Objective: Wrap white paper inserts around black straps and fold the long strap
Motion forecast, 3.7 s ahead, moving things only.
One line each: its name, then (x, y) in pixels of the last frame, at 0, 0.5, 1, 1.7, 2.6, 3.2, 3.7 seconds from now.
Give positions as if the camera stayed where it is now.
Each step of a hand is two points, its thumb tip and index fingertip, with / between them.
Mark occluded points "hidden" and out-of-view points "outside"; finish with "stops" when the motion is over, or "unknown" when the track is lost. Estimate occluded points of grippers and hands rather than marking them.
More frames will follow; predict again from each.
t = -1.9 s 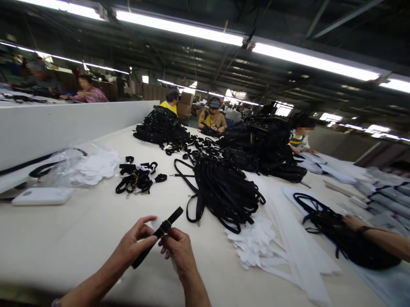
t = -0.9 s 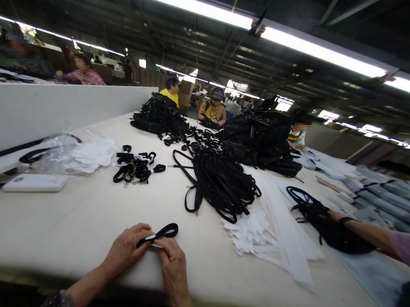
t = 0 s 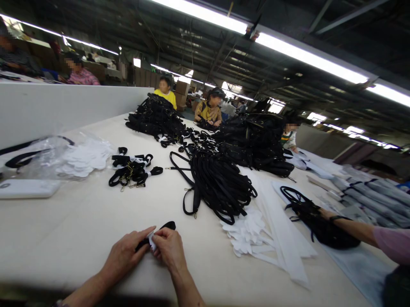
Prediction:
left hand: (145, 244)/(153, 228) (145, 242)/(153, 226) (145, 242)/(152, 227) (146, 242)/(149, 218) (144, 243)/(151, 222) (147, 241)/(154, 236) (147, 241)/(155, 235)
right hand: (155, 237)/(151, 238) (154, 239)/(155, 223) (155, 237)/(152, 219) (149, 223)/(148, 235) (154, 230)/(151, 233) (159, 235)/(157, 235) (162, 242)/(158, 242)

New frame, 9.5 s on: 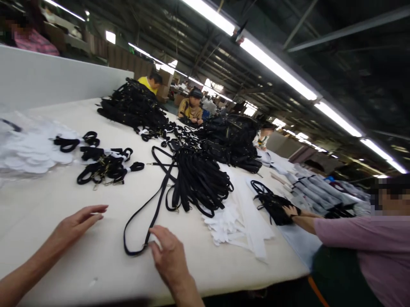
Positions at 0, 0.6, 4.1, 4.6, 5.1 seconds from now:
black strap with metal clips: (152, 209) (145, 211) (88, 223) (91, 217) (116, 210)
left hand: (99, 214)/(103, 207) (126, 241)/(132, 222) unknown
right hand: (154, 246)/(150, 231) (144, 254)/(137, 246) (169, 189)/(170, 193) (168, 221)/(166, 214) (142, 238)/(133, 227)

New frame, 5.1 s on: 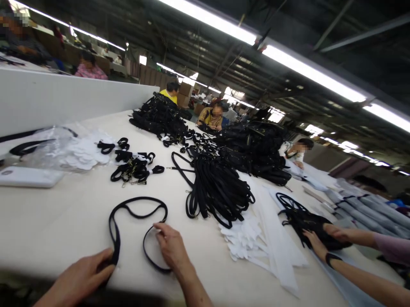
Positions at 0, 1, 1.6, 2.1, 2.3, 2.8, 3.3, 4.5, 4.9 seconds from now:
black strap with metal clips: (138, 207) (159, 203) (156, 200) (148, 207) (148, 207) (149, 209) (134, 239) (135, 246) (136, 247)
left hand: (112, 264)/(118, 259) (121, 241)/(128, 237) (115, 236)/(121, 228) (113, 235)/(114, 228) (115, 247)/(116, 229) (111, 238)/(117, 232) (82, 234)/(87, 235) (96, 225)/(101, 227) (108, 239)/(125, 225)

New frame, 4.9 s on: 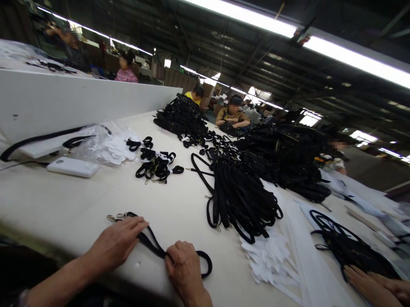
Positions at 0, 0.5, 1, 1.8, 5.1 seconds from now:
black strap with metal clips: (157, 247) (159, 249) (161, 248) (150, 240) hidden
left hand: (133, 234)/(148, 223) (156, 249)/(155, 256) (157, 253)/(158, 262) (143, 243)/(147, 250) unknown
right hand: (171, 255)/(170, 258) (172, 253)/(169, 253) (181, 254)/(182, 254) (170, 243)/(165, 243) (285, 264)/(282, 258)

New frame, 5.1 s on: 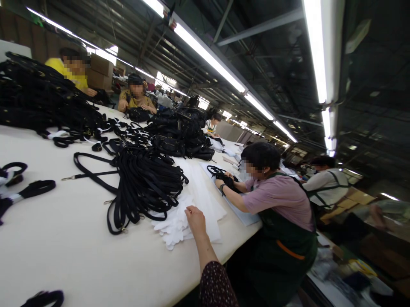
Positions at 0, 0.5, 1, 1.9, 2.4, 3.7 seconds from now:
white paper insert: (189, 210) (190, 204) (145, 218) outside outside outside
right hand: (187, 212)/(186, 209) (191, 208)/(189, 206) (148, 228)/(150, 229) outside outside outside

